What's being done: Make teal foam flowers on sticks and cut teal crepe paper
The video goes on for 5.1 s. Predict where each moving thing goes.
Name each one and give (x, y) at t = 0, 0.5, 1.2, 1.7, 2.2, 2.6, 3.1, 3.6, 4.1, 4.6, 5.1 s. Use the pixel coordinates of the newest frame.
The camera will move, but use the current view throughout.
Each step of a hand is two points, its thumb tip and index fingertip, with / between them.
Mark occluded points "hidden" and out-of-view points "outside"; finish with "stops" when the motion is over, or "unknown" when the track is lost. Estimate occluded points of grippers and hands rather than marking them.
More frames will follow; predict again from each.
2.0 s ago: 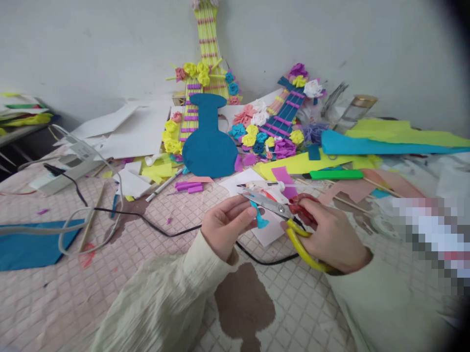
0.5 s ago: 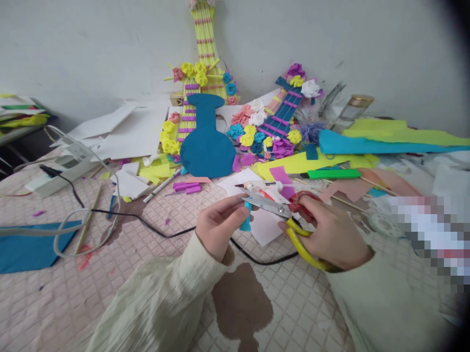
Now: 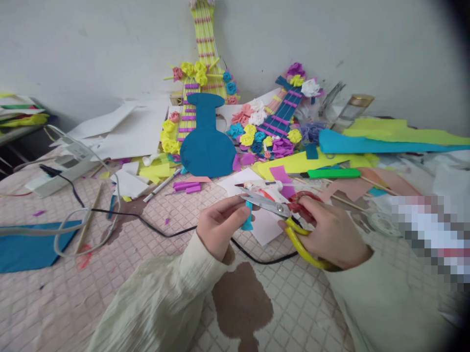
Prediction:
scissors with yellow and red handles: (287, 214) (287, 214) (295, 208) (291, 207) stops
small folded teal crepe paper piece: (248, 216) (249, 216) (250, 216) (250, 213) (249, 220) (241, 220) (232, 222) (231, 223) (234, 225) (232, 229) (228, 231)
left hand: (251, 208)/(252, 200) (252, 208)/(252, 200) (249, 210)/(253, 197) (250, 212)/(254, 197) (250, 208)/(255, 205) (242, 203)/(250, 199) (240, 202)/(244, 196) (240, 205)/(239, 197) (241, 208)/(239, 201) (241, 214)/(240, 205) (239, 219)/(244, 208)

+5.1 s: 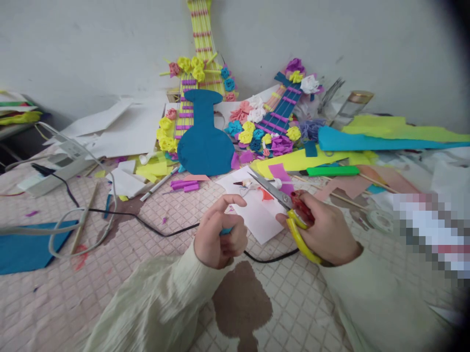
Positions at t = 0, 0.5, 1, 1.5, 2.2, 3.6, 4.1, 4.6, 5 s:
scissors with yellow and red handles: (289, 208) (289, 209) (290, 208) (290, 208) (289, 208) (290, 216) (286, 216) stops
small folded teal crepe paper piece: (226, 231) (223, 227) (234, 227) (260, 224) (251, 231) (244, 214) (242, 220) stops
left hand: (238, 218)/(242, 206) (236, 216)/(240, 205) (235, 214)/(234, 215) (264, 230)/(259, 212) (262, 228)/(252, 219) (245, 205)/(247, 195) (246, 206)/(243, 196) (249, 207)/(244, 202) (246, 207)/(243, 202)

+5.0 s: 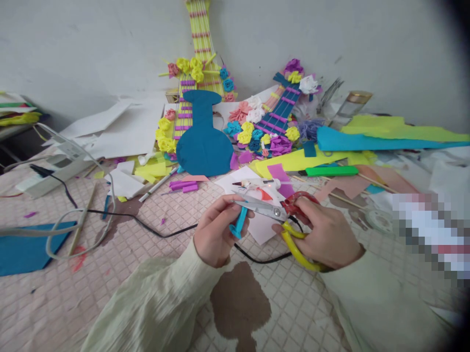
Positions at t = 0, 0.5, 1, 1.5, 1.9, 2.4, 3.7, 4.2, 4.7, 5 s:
scissors with yellow and red handles: (283, 217) (285, 214) (289, 212) (284, 215) (283, 215) (282, 215) (283, 216) (286, 218) (291, 214) (300, 208)
small folded teal crepe paper piece: (239, 222) (242, 208) (234, 208) (231, 211) (232, 211) (230, 209) (228, 204) (228, 205) (232, 202) (242, 208)
left hand: (244, 207)/(241, 203) (250, 212)/(248, 197) (246, 206)/(247, 197) (246, 208)/(248, 200) (247, 208)/(249, 203) (243, 205)/(245, 205) (245, 208)/(243, 199) (245, 206)/(241, 195) (245, 206)/(242, 195) (254, 214)/(244, 192)

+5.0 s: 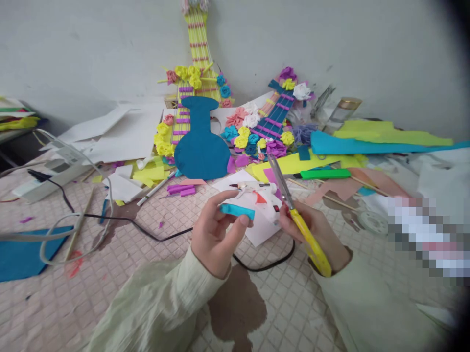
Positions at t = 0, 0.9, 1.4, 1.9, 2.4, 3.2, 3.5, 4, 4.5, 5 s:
scissors with yellow and red handles: (292, 210) (297, 216) (296, 223) (307, 222) (369, 241) (370, 249) stops
small folded teal crepe paper piece: (237, 211) (260, 226) (255, 224) (247, 224) (248, 216) (248, 219) (253, 225) (256, 229) stops
left hand: (248, 216)/(239, 196) (269, 243)/(258, 210) (266, 233)/(261, 220) (256, 222)/(260, 223) (255, 220)/(261, 221) (253, 222)/(256, 229) (258, 228)/(261, 234) (260, 234)/(264, 239) (263, 233)/(263, 241) (258, 234)/(258, 238)
right hand: (276, 220)/(285, 221) (271, 237)/(275, 230) (268, 244)/(275, 233) (295, 235)/(301, 220) (375, 251)/(374, 239) (258, 222)/(257, 220) (262, 229)/(262, 224) (265, 236)/(265, 231) (267, 231)/(270, 232) (271, 225)/(267, 224)

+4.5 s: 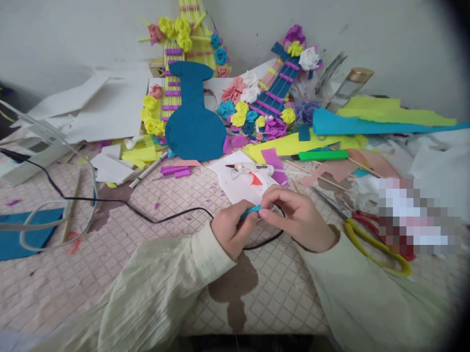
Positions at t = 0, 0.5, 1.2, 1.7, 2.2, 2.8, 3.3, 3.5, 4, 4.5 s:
right hand: (262, 212)/(265, 212) (266, 206)/(262, 205) (261, 212)/(262, 214) (261, 210)/(256, 204) (259, 213)/(261, 214) (259, 217)/(262, 215) (261, 215)/(260, 209) (260, 215)/(253, 207) (261, 214)/(260, 210) (264, 205)/(259, 207)

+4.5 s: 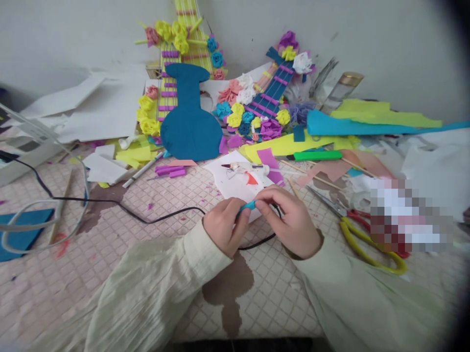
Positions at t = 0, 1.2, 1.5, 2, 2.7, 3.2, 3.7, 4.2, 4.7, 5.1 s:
small folded teal crepe paper piece: (249, 206) (249, 209) (249, 209) (249, 210) stops
left hand: (248, 212)/(249, 214) (248, 213)/(247, 221) (248, 212)/(245, 222) (247, 213)/(243, 224) (248, 218)/(246, 228) (248, 217)/(243, 227) (247, 216)/(242, 227) (247, 216)/(243, 226) (247, 216)/(243, 228) (248, 215)/(247, 226)
right hand: (258, 203)/(254, 205) (258, 208)/(258, 214) (258, 209)/(258, 215) (258, 211)/(255, 215) (260, 216)/(258, 221) (259, 216)/(258, 221) (259, 213)/(259, 220) (257, 210)/(256, 219) stops

